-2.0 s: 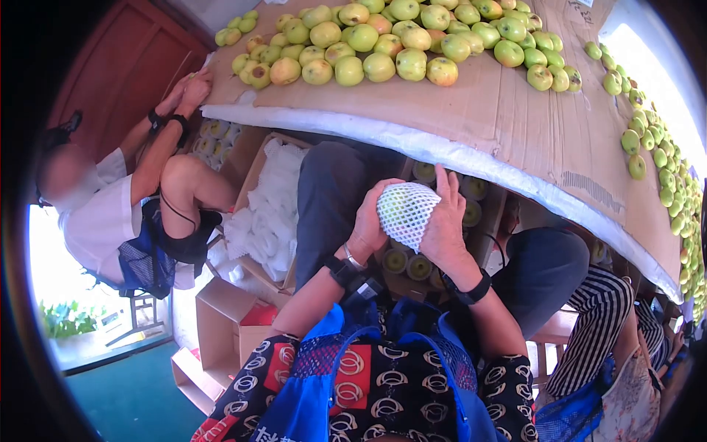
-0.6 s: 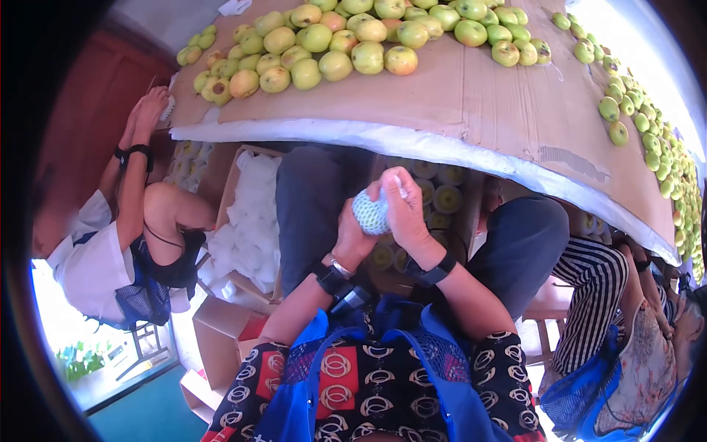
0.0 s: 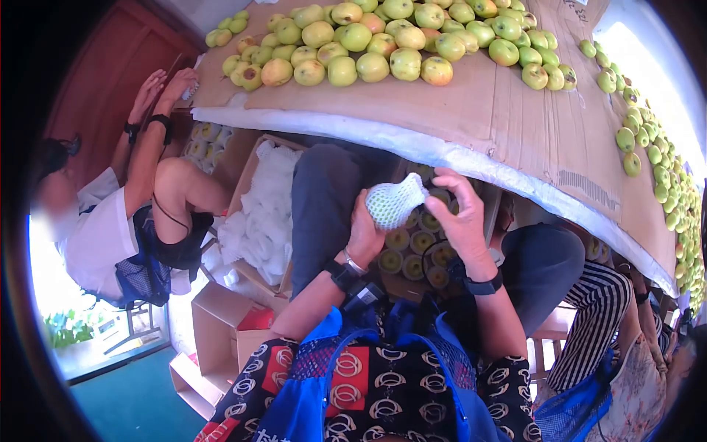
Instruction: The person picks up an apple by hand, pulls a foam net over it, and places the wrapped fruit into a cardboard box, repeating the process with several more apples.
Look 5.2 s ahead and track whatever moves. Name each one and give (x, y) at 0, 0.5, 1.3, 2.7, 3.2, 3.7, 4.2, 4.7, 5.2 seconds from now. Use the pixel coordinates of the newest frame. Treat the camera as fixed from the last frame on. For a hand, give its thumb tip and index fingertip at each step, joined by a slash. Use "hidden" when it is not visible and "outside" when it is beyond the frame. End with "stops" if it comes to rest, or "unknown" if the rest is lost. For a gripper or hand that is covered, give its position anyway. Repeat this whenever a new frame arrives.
green apple: (388, 206) (389, 207) (393, 216) (393, 212) (393, 214) (391, 200) (417, 209) (407, 207) (410, 209)
white foam net: (394, 202) (396, 205) (401, 213) (394, 214) (392, 216) (388, 207) (412, 210) (406, 206) (407, 206)
left hand: (367, 189)/(393, 187) (365, 189)/(387, 186) (392, 198)/(397, 197) (376, 190)/(402, 192) (376, 193)/(398, 198) (365, 186)/(393, 177) (381, 189)/(406, 184) (401, 201)/(398, 189) (403, 205)/(399, 189)
right hand: (431, 199)/(442, 177) (417, 213)/(422, 205) (416, 217)/(418, 192) (421, 219)/(415, 200) (406, 233)/(413, 217) (417, 231)/(435, 203) (397, 234)/(439, 179) (396, 231)/(434, 174) (397, 229)/(422, 181)

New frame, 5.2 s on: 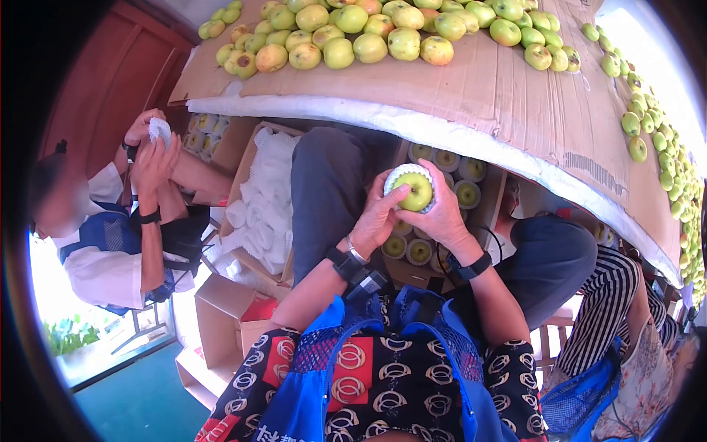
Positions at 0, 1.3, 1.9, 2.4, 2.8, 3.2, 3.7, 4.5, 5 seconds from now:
green apple: (412, 191) (407, 196) (377, 232) (379, 258) (385, 251) (423, 203) (455, 225) stops
white foam net: (410, 188) (406, 196) (378, 230) (379, 258) (385, 252) (422, 203) (455, 225) (460, 219) (459, 220)
left hand: (405, 187)/(400, 170) (381, 175)/(408, 175) (368, 199)/(376, 210) (378, 227)/(387, 239) (383, 218)/(395, 235) (370, 198)/(371, 199) (394, 215)/(394, 204) (404, 219)/(406, 213) (404, 220)/(408, 216)
right hand: (400, 212)/(425, 161) (418, 182)/(414, 174) (385, 238)/(393, 216) (384, 261)/(387, 247) (391, 251)/(390, 240) (430, 202)/(425, 197) (457, 221)/(455, 223) (450, 227)/(461, 220) (462, 218)/(458, 221)

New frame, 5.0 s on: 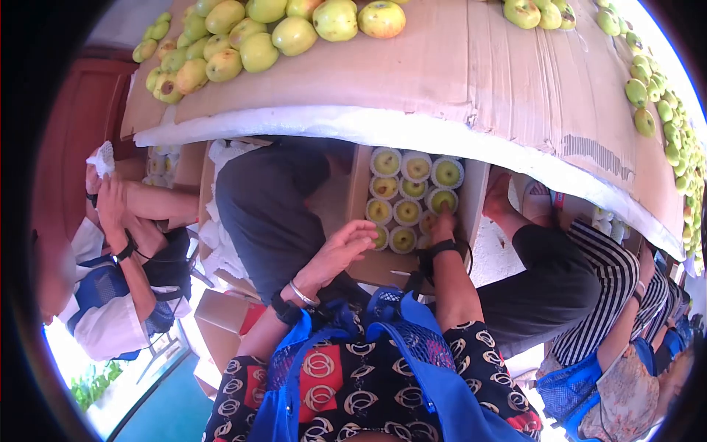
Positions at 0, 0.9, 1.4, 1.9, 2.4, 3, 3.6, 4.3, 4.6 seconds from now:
white foam net: hidden (216, 258) (216, 258) (212, 262) (259, 259) (350, 253) (355, 243) (324, 234) (339, 223)
left hand: (368, 238)/(375, 227) (190, 287)/(191, 284) (214, 276)/(197, 277) (213, 272)/(201, 271) (234, 287)/(227, 258) (339, 272)/(332, 234) (323, 255)/(344, 237) (324, 248)/(306, 217) (345, 248)/(321, 211)
right hand: (445, 200)/(442, 202) (435, 186)/(418, 174) (417, 164)/(408, 159) (385, 192)/(379, 185) (310, 289)/(291, 250) (372, 261)/(365, 243) (373, 218)/(359, 217) (370, 216)/(367, 196) (356, 250)/(373, 200)

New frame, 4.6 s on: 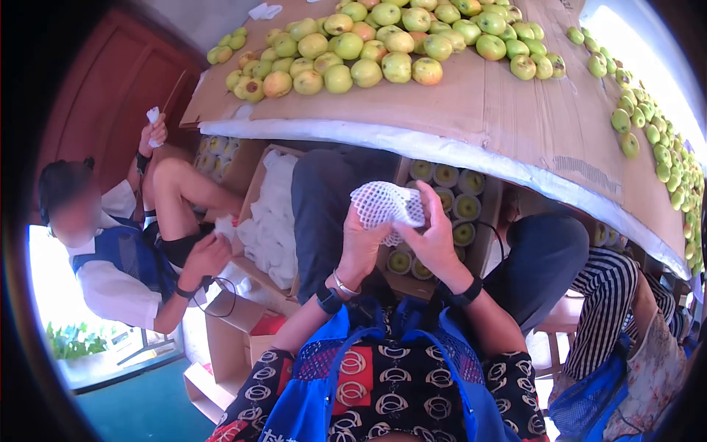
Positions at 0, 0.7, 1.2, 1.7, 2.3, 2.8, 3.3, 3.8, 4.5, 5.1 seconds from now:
white foam net: (387, 208) (406, 219) (398, 225) (394, 211) (303, 149) (347, 160) (380, 202) (393, 209) (406, 180) (409, 180)
yellow-red apple: (428, 72) (428, 72) (428, 72) (428, 72) (424, 69) (453, 94) (476, 177) (436, 203) (408, 207) (428, 192)
left hand: (392, 222)/(377, 192) (404, 245)/(404, 211) (403, 236)/(382, 172) (405, 222)/(408, 214) (326, 161)/(331, 153) (335, 168)/(351, 153) (369, 193)/(388, 191) (389, 192)/(404, 193) (399, 189)/(396, 191) (402, 199)/(400, 195)
right hand: (401, 221)/(417, 185) (417, 196)/(421, 184) (399, 197)/(404, 188) (377, 174)/(389, 171) (414, 79)/(427, 53) (447, 98)/(463, 84) (491, 187)/(478, 162) (457, 205)/(430, 183) (406, 225)/(415, 186) (408, 206)/(445, 169)

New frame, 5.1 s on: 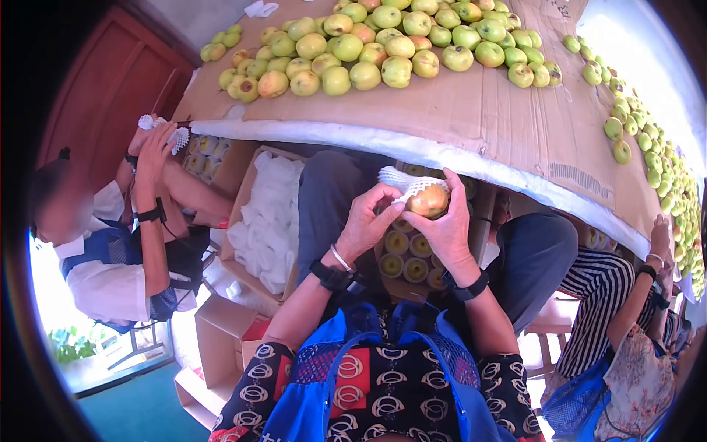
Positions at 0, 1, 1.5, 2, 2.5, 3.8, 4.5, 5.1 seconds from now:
white foam net: (408, 186) (398, 181) (393, 177) (409, 186) (405, 189) (393, 213) stops
yellow-red apple: (428, 199) (398, 195) (389, 189) (413, 200) (418, 200) (386, 210) stops
left hand: (402, 206)/(399, 201) (402, 204)/(390, 174) (398, 199)/(379, 171) (396, 203)/(390, 187) (401, 218)/(402, 209) (363, 185)/(384, 184) stops
right hand: (408, 212)/(446, 176) (425, 192)/(425, 187) (406, 208)/(426, 183) (411, 205)/(422, 188) (406, 206)/(419, 185) (402, 216)/(407, 200) (401, 230)/(408, 209) (399, 216)/(409, 204)

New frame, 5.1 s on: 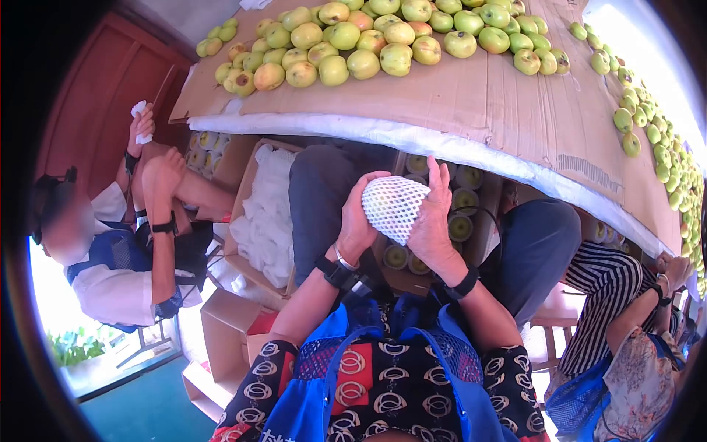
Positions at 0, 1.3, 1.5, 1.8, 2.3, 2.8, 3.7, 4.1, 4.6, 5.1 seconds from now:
white foam net: (394, 208) (394, 205) (393, 214) (388, 219) (376, 204) (382, 202) (379, 204) (382, 203) (393, 206) (389, 216)
yellow-red apple: (388, 204) (388, 209) (387, 214) (390, 220) (376, 199) (384, 200) (383, 202) (384, 202) (401, 206) (389, 215)
left hand: (363, 178)/(385, 173) (384, 188)/(393, 189) (387, 193)/(393, 199) (386, 191)/(401, 194) (354, 183)/(381, 178) (365, 183)/(382, 185) (360, 181)/(387, 174) (358, 180)/(392, 170) (376, 190)/(398, 178) (380, 189)/(394, 188)
right hand: (401, 210)/(411, 198) (397, 214)/(405, 182) (394, 220)/(400, 193) (399, 220)/(407, 198) (407, 211)/(410, 203) (390, 226)/(396, 212) (412, 203)/(408, 196) (422, 189)/(419, 182) (380, 230)/(417, 172) (382, 237)/(394, 185)

